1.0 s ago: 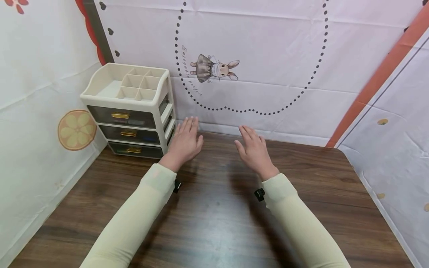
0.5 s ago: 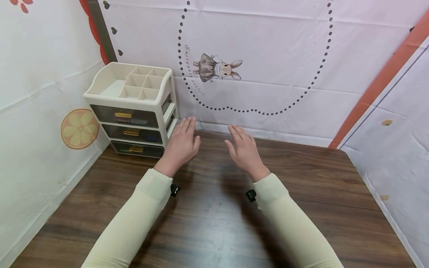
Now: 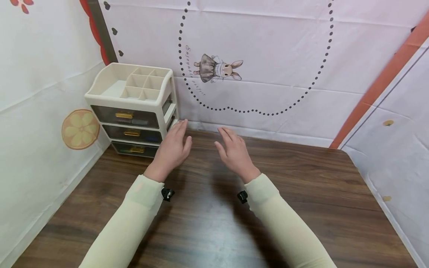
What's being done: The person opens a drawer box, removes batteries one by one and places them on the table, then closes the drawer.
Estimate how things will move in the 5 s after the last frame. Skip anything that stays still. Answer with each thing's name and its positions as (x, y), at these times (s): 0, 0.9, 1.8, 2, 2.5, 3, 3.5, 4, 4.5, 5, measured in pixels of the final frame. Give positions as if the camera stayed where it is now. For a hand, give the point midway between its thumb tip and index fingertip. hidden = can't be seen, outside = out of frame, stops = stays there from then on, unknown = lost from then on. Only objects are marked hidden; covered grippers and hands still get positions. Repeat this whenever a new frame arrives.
left hand: (186, 127) (168, 129) (140, 131) (134, 132) (121, 134) (105, 133) (94, 130) (85, 121) (94, 115) (96, 117)
right hand: (214, 135) (195, 135) unknown

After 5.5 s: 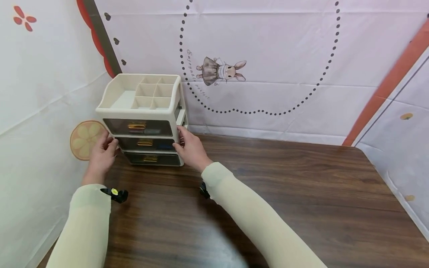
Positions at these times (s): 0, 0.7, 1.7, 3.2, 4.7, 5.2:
cream drawer organizer box: (145, 121) (161, 122) (194, 124) (241, 124) (246, 122) (248, 121)
translucent drawer with gold handle: (138, 127) (157, 128) (191, 130) (240, 129) (247, 127) (246, 128)
left hand: (108, 130) (125, 133) (158, 134) (203, 134) (212, 130) (212, 130)
right hand: (171, 135) (189, 136) (221, 138) (265, 137) (272, 135) (275, 136)

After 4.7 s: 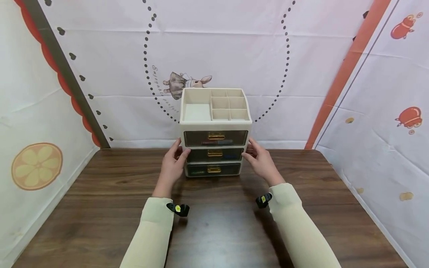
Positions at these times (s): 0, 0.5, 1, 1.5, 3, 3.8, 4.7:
translucent drawer with gold handle: (216, 138) (215, 138) (215, 138) (215, 138) (217, 145) (218, 153) (217, 155)
right hand: (241, 144) (243, 144) (241, 141) (215, 138) (211, 150) (211, 164) (210, 174)

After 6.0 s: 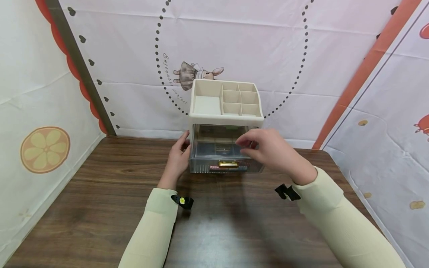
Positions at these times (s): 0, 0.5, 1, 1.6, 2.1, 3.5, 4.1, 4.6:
red battery: hidden hidden hidden hidden (233, 149) (276, 138) (272, 152) hidden
right hand: (236, 150) (236, 155) (239, 157) (234, 157) (233, 151) (272, 140) (268, 152) (262, 159)

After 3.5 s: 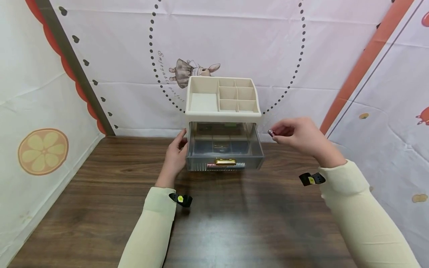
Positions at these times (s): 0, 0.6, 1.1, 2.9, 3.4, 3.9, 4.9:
red battery: (272, 135) (269, 149) hidden hidden hidden hidden (257, 169)
right hand: (269, 136) (266, 149) (261, 156) unknown

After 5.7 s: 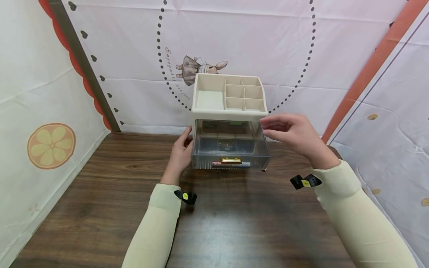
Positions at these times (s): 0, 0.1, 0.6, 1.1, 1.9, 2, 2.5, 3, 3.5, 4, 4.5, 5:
pale blue battery: (243, 164) (243, 164) (243, 164) (243, 164) (243, 164) (243, 164) (242, 163) (239, 156) (236, 148) (246, 138) (261, 131) (274, 130)
right hand: (260, 128) (257, 128) (245, 139) (240, 148) (236, 154) (236, 155) (233, 156) (234, 153) (233, 149) (244, 139) (259, 134) (273, 133)

